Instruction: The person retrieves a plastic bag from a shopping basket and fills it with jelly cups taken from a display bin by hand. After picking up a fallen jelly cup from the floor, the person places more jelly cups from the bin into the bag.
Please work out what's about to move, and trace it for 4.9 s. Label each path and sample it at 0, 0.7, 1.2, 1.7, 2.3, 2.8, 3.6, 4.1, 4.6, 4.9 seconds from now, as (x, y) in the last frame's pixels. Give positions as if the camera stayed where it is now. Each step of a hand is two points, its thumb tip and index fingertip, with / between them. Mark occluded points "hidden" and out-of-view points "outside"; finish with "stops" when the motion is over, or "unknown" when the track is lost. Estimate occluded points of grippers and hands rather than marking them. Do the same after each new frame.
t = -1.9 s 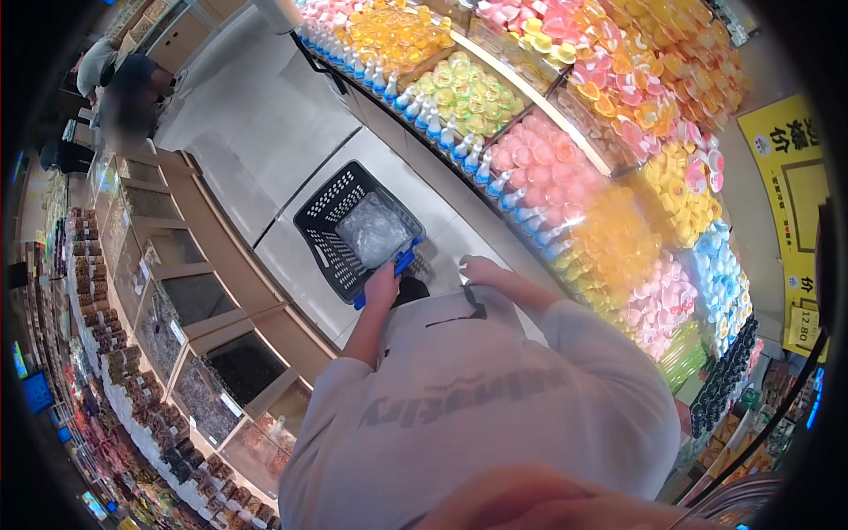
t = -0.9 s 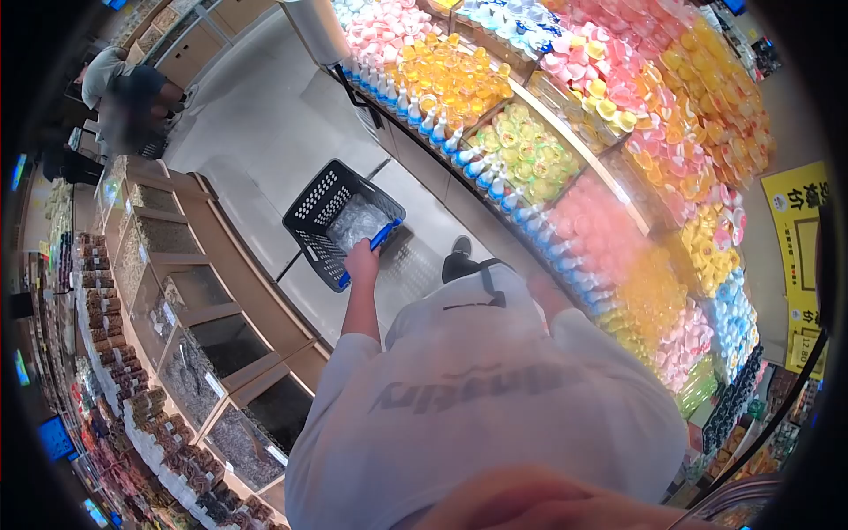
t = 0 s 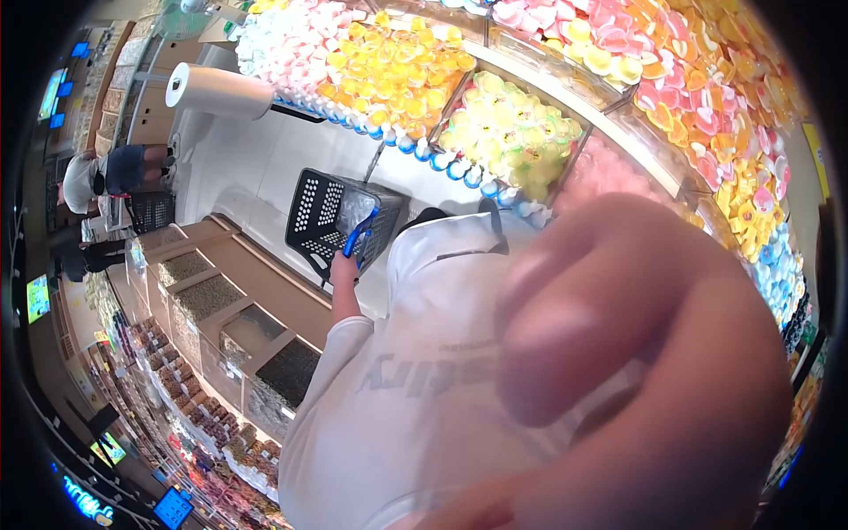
black shopping basket with blue handle: (342, 223) (330, 218) (322, 210) (322, 210) (348, 215) (354, 214) (337, 154) stops
left hand: (354, 256)/(346, 257) (361, 247)/(356, 246) (405, 177)/(408, 171) (420, 161)/(419, 154) (367, 248)/(354, 242) (375, 269)/(370, 270) (504, 130)/(512, 108) (499, 108)/(501, 85) (503, 116)/(509, 88) (501, 113)/(506, 91)
right hand: (589, 477)/(543, 521) (449, 216)/(446, 214) (505, 229)/(503, 222) (533, 194)/(530, 189) (552, 161)/(550, 156) (525, 153)/(540, 120) (526, 145)/(541, 128) (543, 138)/(559, 123) (536, 131)/(553, 116) (534, 128)/(552, 114)

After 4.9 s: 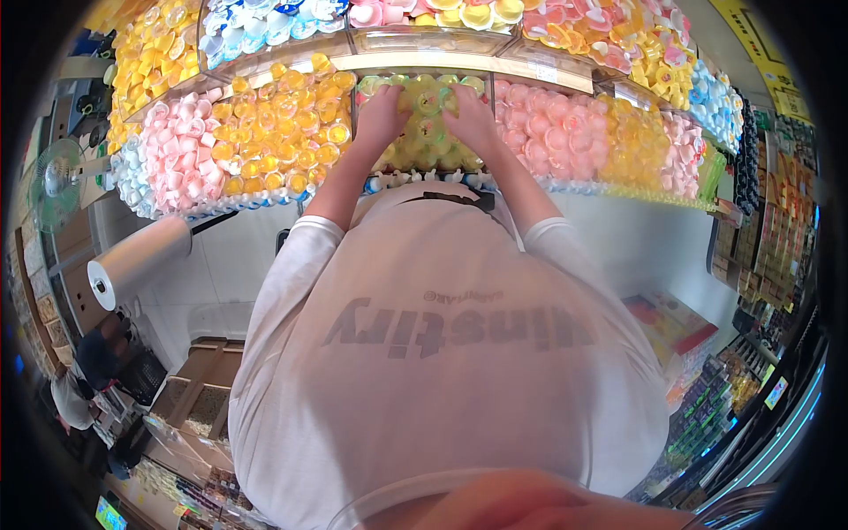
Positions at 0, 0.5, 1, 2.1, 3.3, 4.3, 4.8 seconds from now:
double handful of green jelly cups: (425, 103) (426, 104) (425, 103) (417, 119) (430, 102) hidden hidden
left hand: (408, 113)/(400, 89) (415, 112)/(402, 91) (412, 111)/(400, 92) (389, 97)/(407, 96) (417, 108)/(408, 83) (401, 315)/(390, 310) (351, 299)/(347, 296)
right hand: (445, 110)/(454, 87) (443, 111)/(451, 88) (444, 109)/(452, 91) (445, 102)/(431, 100) (442, 110)/(451, 90) (410, 249)/(404, 245) (381, 271)/(376, 266)

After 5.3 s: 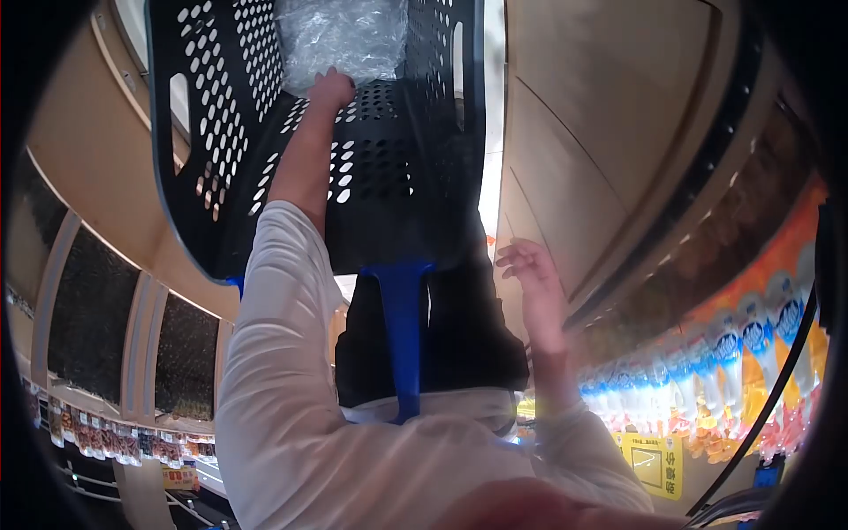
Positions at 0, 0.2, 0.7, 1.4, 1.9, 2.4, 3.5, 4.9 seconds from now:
clear plastic bag: (344, 40) (343, 45) (284, 125) outside (593, 529) (614, 511) (708, 484) (684, 479)
left hand: (346, 88)/(345, 85) (337, 86)/(338, 81) (201, 150)/(220, 138) outside outside (622, 511)/(626, 501) (723, 510)/(719, 506) (699, 514)/(698, 511)
right hand: (518, 260)/(512, 242) (499, 261)/(492, 244) (557, 397)/(549, 372) outside (596, 527)/outside (618, 517)/(626, 520) (656, 514)/(671, 506) (675, 392)/(693, 385)

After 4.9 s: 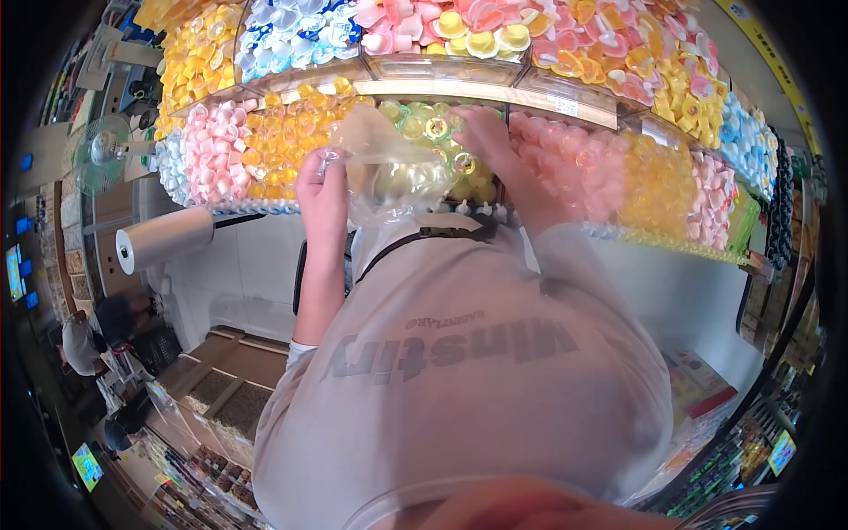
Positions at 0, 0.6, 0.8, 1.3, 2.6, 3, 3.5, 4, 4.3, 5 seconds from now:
clear plastic bag: (387, 170) (390, 152) (375, 134) (362, 160) (378, 169) (371, 159) (369, 159) (378, 162) stops
handful of green jelly cups: (464, 130) (426, 209) (417, 175) (375, 170) hidden (372, 157) stops
left hand: (338, 156)/(344, 155) (387, 139)/(390, 130) (399, 160)/(405, 154) (288, 145)/(307, 135) (351, 155)/(354, 147) (305, 148)/(321, 146) (305, 147)/(320, 141) (319, 148)/(332, 143) (327, 146)/(337, 141) (330, 147)/(341, 140)
right hand: (456, 137)/(452, 113) (436, 196)/(408, 179) (421, 163)/(407, 157) (441, 129)/(439, 107) (373, 187)/(365, 175) (424, 152)/(424, 125) (452, 184)/(443, 142) (447, 182)/(438, 146) (446, 181)/(439, 149) (459, 149)/(466, 128)

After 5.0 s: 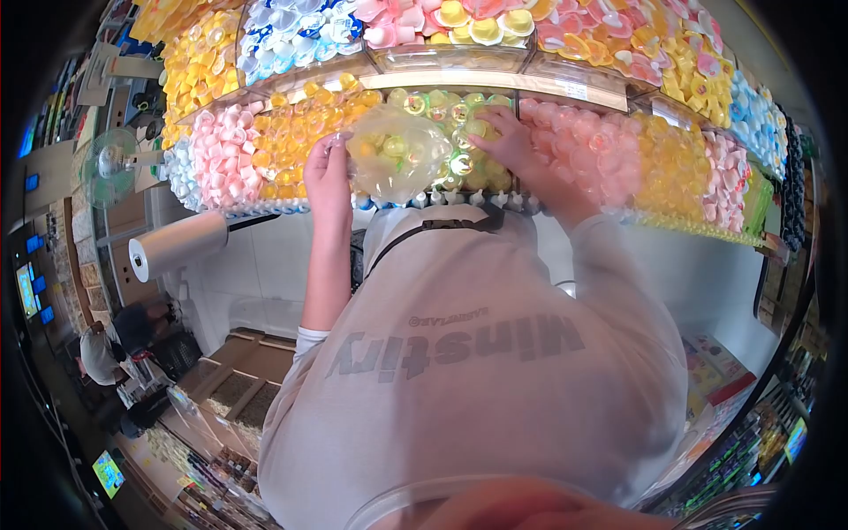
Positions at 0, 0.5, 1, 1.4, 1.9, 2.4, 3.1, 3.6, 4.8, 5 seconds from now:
clear plastic bag: (395, 154) (401, 153) (408, 155) (405, 154) (395, 144) (382, 142) (293, 167) (264, 217) (272, 210) (280, 215)
handful of green jelly cups: (390, 148) (390, 143) (389, 144) (388, 144) (390, 141) (392, 138) (314, 162) (287, 223) (263, 212) (269, 219)
handful of green jelly cups: hidden (496, 125) (471, 111) (457, 103) (405, 145) hidden hidden hidden hidden hidden
left hand: (340, 142)/(350, 135) (360, 134)/(369, 129) (362, 132)/(371, 129) (359, 136)/(370, 131) (357, 137)/(366, 137) (301, 117)/(315, 115) (188, 187)/(194, 184) (181, 243)/(191, 258) (211, 209)/(221, 205) (214, 214)/(225, 210)
right hand: (471, 138)/(477, 117) (500, 107)/(489, 101) (462, 121)/(471, 94) (455, 115)/(456, 92) (410, 121)/(395, 119) (493, 146)/(495, 134) (463, 99)/(472, 83) (443, 101)/(454, 84) (410, 126)/(406, 88) (410, 128)/(405, 98)

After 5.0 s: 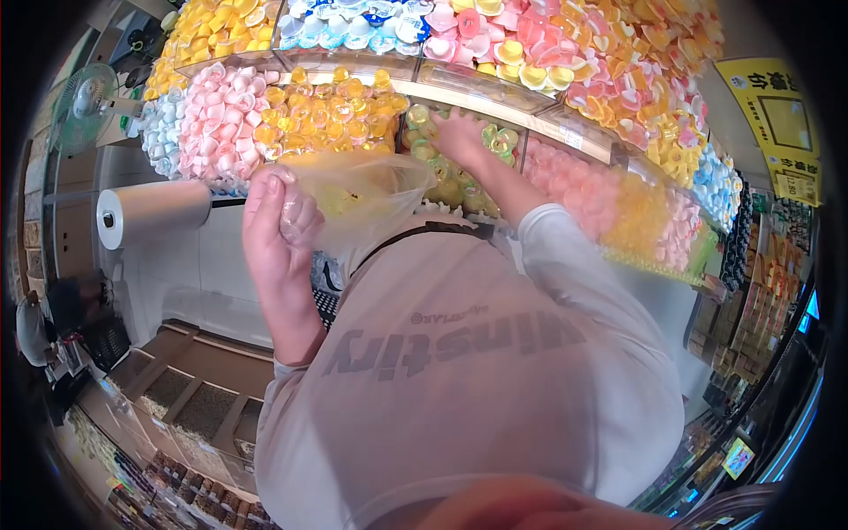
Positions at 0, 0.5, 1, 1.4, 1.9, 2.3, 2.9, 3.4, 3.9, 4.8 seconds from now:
clear plastic bag: (360, 199) (385, 211) (413, 210) (433, 187) (423, 184) (400, 190) (363, 204) (413, 195) (456, 170) (327, 188)
handful of green jelly cups: (344, 200) (367, 212) (399, 211) (422, 189) (414, 197) (408, 204) (376, 217) (413, 203) (388, 202) (344, 201)
handful of green jelly cups: hidden (454, 128) (467, 129) (523, 160) (408, 192) hidden hidden hidden hidden hidden
green jelly cup: hidden hidden hidden hidden hidden hidden hidden (481, 121) (417, 160) hidden
left hand: (270, 176)/(286, 175) (292, 185)/(308, 184) (330, 173)/(343, 174) (369, 154)/(377, 155) (395, 171)/(399, 167) (311, 169)/(323, 161) (267, 203)/(283, 189) (330, 167)/(345, 159) (415, 138)/(427, 135) (210, 196)/(227, 172)
right hand: (433, 142)/(435, 112) (448, 145)/(451, 118) (460, 139)/(458, 123) (529, 166)/(501, 132) (406, 191)/(388, 179) (457, 181)/(445, 146) (435, 178)/(423, 159) (471, 130)/(471, 119) (408, 164)/(391, 148) (444, 192)/(437, 150)

